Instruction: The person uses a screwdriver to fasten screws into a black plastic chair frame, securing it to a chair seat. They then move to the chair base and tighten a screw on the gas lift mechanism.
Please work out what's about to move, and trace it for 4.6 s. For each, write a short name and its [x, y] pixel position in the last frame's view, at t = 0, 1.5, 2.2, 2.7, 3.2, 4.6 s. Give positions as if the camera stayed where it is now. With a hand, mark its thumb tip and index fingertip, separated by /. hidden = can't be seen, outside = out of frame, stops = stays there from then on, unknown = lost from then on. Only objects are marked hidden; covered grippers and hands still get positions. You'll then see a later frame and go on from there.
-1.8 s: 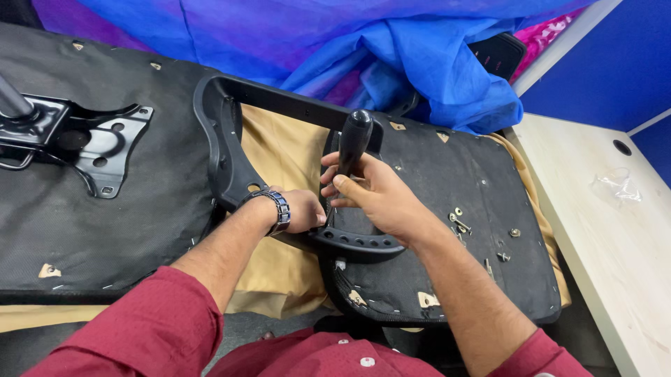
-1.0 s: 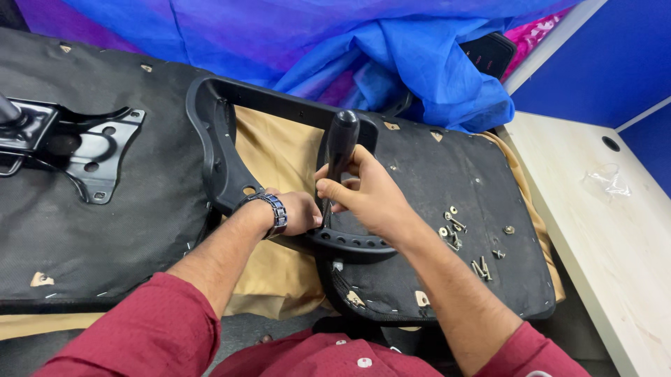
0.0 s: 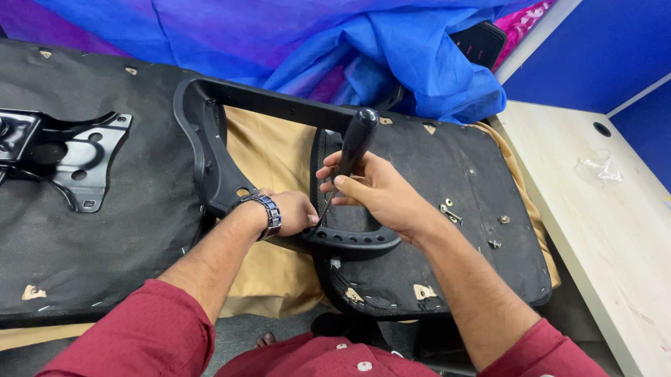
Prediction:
black-handled screwdriver: [351, 153] [337, 155] [348, 161] [341, 156] [353, 157] [457, 214]
black plastic armrest frame: [218, 175] [221, 171] [217, 173] [218, 165] [224, 170] [233, 164]
left hand: [314, 222]/[307, 232] [315, 221]/[304, 232] [313, 220]/[303, 230] [312, 215]/[308, 222] [316, 217]/[308, 226] [332, 208]/[325, 207]
right hand: [334, 179]/[326, 163] [315, 183]/[313, 175] [322, 184]/[317, 165] [317, 186]/[309, 184] [325, 184]/[324, 166] [439, 216]/[440, 218]

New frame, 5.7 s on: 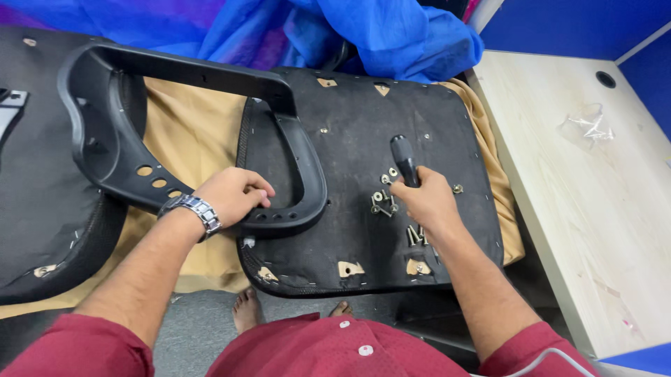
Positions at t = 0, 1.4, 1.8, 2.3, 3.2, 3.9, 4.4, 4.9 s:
black-handled screwdriver: [410, 176] [319, 186] [316, 187] [315, 187] [313, 185] [339, 108] [329, 126] [331, 129]
black plastic armrest frame: [128, 159] [144, 164] [143, 164] [143, 162] [144, 161] [136, 161] stops
left hand: [264, 192]/[271, 192] [313, 211]/[315, 205] [312, 210]/[315, 204] [311, 209]/[313, 204] [310, 210]/[312, 205] [306, 207]/[308, 205] stops
right hand: [394, 185]/[397, 188] [314, 205]/[318, 200] [314, 208]/[315, 205] [314, 207]/[312, 205] [309, 208]/[309, 202] [322, 112]/[325, 114] [315, 133]/[314, 134] [310, 146]/[311, 138]

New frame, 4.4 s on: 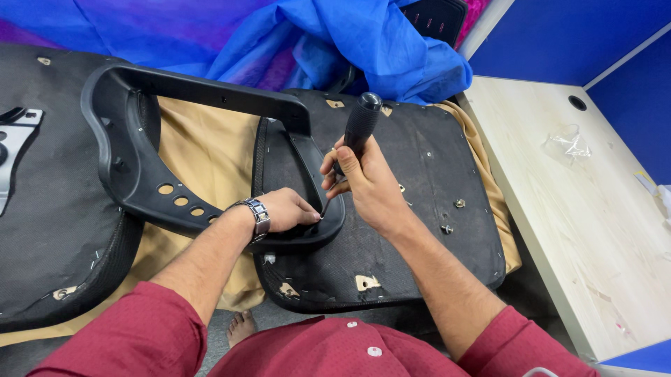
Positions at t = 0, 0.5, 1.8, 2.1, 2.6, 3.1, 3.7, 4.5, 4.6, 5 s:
black-handled screwdriver: [354, 139] [354, 142] [345, 153] [344, 157] [347, 157] [350, 159] [357, 155] [346, 152] [343, 151] [351, 157]
right hand: [343, 146]/[337, 147] [336, 158]/[334, 151] [334, 183]/[325, 157] [323, 186]/[328, 167] [329, 188]/[322, 172] [329, 195]/[331, 183] [328, 179]/[327, 162] [329, 183]/[324, 165] [326, 182]/[336, 160] [329, 185]/[342, 164]

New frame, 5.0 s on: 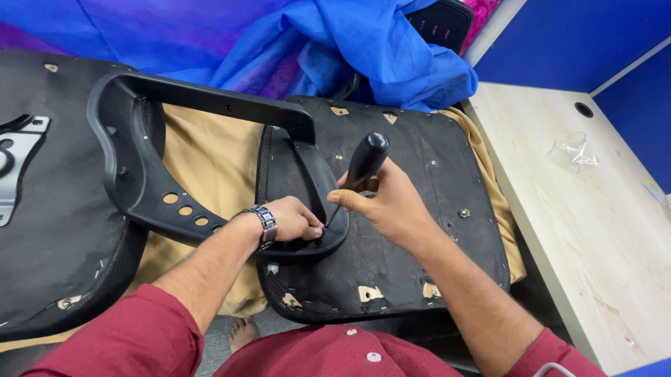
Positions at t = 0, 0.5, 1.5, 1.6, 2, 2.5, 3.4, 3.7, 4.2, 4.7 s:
black-handled screwdriver: [360, 170] [358, 168] [344, 173] [341, 174] [359, 172] [360, 180] [360, 184] [342, 187] [350, 191] [369, 189]
right hand: [336, 197]/[349, 176] [335, 202]/[334, 181] [327, 206]/[329, 188] [323, 210]/[332, 188] [331, 205]/[349, 185] [340, 209]/[337, 199] [327, 214]/[344, 200] [334, 220]/[321, 201] [327, 220]/[333, 202] [339, 211]/[338, 202]

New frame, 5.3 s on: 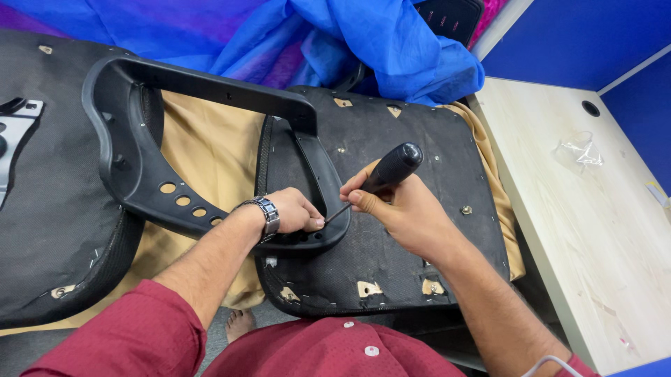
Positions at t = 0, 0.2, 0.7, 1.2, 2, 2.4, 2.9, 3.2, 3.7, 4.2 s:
black-handled screwdriver: [382, 177] [375, 169] [369, 172] [367, 162] [364, 169] [367, 169] [377, 173] [385, 174] [435, 189] [431, 214]
left hand: [321, 226]/[321, 222] [322, 225]/[322, 221] [322, 226]/[322, 222] [321, 226]/[321, 221] [321, 227]/[321, 223] [322, 227]/[321, 222] [325, 226]/[322, 222] [321, 226]/[322, 222] [320, 225]/[313, 218] [332, 210]/[311, 217]
right hand: [350, 195]/[348, 191] [342, 189]/[345, 186] [349, 202]/[341, 188] [350, 189]/[345, 176] [339, 195]/[345, 187] [340, 190]/[350, 182] [346, 190]/[358, 184] [354, 189]/[365, 180] [417, 195]/[414, 198] [415, 220]/[413, 221]

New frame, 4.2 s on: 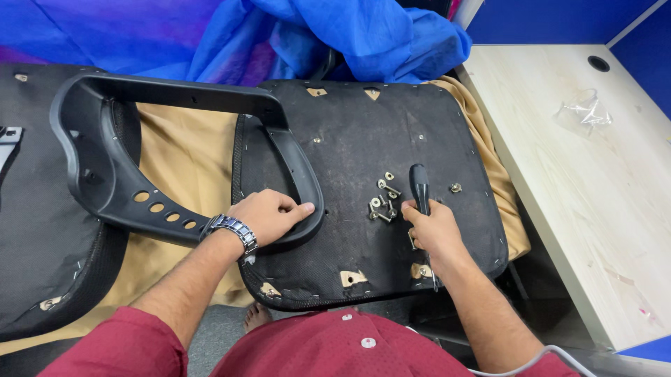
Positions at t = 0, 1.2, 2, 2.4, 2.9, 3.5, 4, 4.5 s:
black-handled screwdriver: [421, 199] [408, 185] [396, 187] [378, 186] [330, 153] [301, 159] [298, 166] [303, 159]
black plastic armrest frame: [123, 180] [149, 185] [135, 182] [124, 186] [133, 195] [145, 198] stops
metal screw: hidden hidden hidden hidden [317, 170] [302, 178] stops
left hand: [313, 207]/[297, 215] [297, 191]/[287, 198] [286, 191]/[283, 198] [285, 180]/[292, 183] [304, 185]/[305, 181] [311, 188]/[312, 184] stops
right hand: [405, 207]/[404, 208] [401, 201]/[398, 195] [392, 199]/[398, 205] [368, 197]/[369, 196] [318, 164]/[319, 175] [304, 173]/[306, 170] [303, 182]/[310, 168] [305, 179]/[312, 173]

